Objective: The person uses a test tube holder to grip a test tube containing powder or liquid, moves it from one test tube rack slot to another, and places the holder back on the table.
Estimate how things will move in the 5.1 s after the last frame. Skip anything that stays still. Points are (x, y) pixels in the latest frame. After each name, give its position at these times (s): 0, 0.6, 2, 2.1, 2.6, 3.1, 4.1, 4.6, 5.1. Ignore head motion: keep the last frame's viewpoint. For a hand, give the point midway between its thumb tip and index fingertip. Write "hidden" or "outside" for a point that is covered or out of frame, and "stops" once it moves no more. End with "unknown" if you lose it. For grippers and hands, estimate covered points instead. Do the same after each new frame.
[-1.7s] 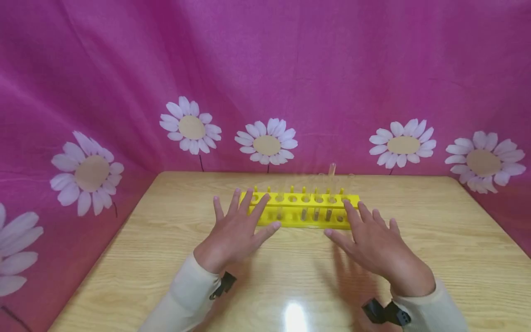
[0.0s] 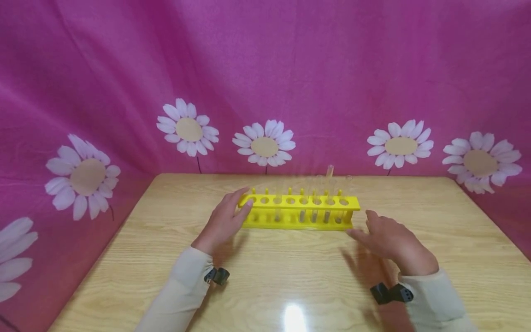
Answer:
wooden test tube holder: (382, 263) (382, 263) (374, 235) (373, 236) (370, 238) (380, 218) (383, 186) (382, 185) (362, 174)
right hand: (357, 221) (363, 228) (377, 243) (377, 243) (380, 243) (385, 228) (389, 194) (385, 193) (363, 190)

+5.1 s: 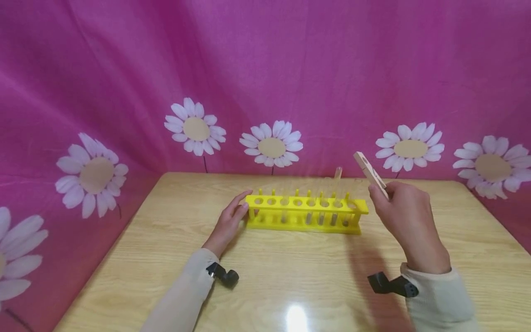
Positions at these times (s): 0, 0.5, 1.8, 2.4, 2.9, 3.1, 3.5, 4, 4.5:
wooden test tube holder: (375, 178) (346, 175) (307, 187) (304, 187) (303, 188) (302, 188) (300, 189) stops
right hand: (373, 193) (342, 191) (313, 203) (311, 205) (310, 206) (309, 205) (307, 207) stops

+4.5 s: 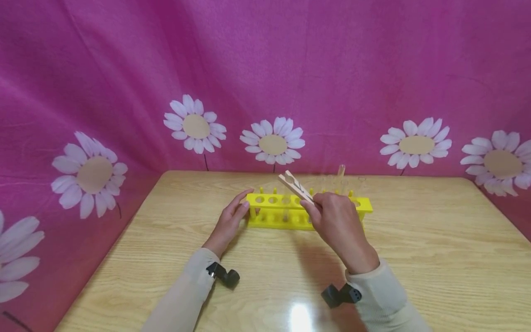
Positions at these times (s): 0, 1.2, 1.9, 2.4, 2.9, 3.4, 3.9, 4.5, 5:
wooden test tube holder: (300, 189) (297, 197) (296, 201) (296, 203) (296, 203) (297, 203) (297, 202) (297, 199) (298, 197)
right hand: (307, 207) (304, 213) (305, 217) (304, 218) (305, 219) (305, 219) (306, 218) stops

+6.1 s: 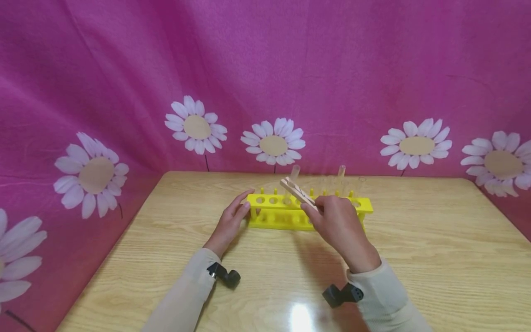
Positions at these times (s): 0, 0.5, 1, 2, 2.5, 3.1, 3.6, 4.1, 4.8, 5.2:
wooden test tube holder: (300, 193) (298, 191) (302, 187) (293, 187) (290, 190) (288, 192) (286, 195) (284, 199) (283, 202) (282, 205)
glass test tube: (290, 186) (290, 184) (293, 179) (283, 178) (281, 182) (279, 184) (277, 188) (275, 193) (275, 197) (273, 200)
right hand: (307, 209) (305, 208) (308, 205) (301, 207) (298, 209) (297, 210) (295, 212) (293, 214) (293, 217) (291, 220)

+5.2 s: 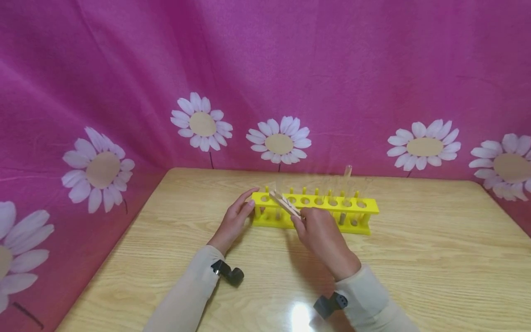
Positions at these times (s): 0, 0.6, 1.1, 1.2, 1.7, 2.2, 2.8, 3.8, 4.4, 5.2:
wooden test tube holder: (287, 204) (288, 205) (287, 205) (287, 205) (287, 205) (288, 202) (288, 196) (291, 188) (297, 185) (301, 185)
right hand: (296, 219) (297, 219) (297, 219) (297, 220) (297, 220) (296, 218) (298, 215) (298, 208) (304, 205) (304, 201)

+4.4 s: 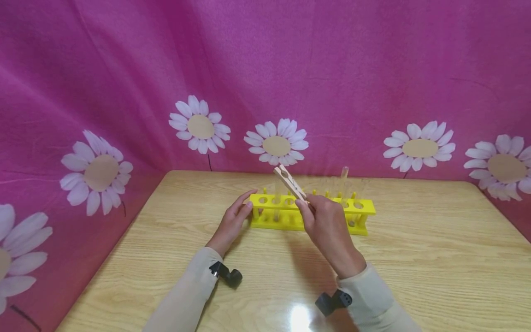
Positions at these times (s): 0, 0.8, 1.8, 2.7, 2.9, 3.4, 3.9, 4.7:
wooden test tube holder: (295, 186) (299, 186) (339, 189) (390, 181) (401, 183) (408, 200) (406, 213) (402, 227)
right hand: (301, 206) (301, 202) (344, 198) (390, 187) (400, 187) (406, 201) (404, 217) (399, 234)

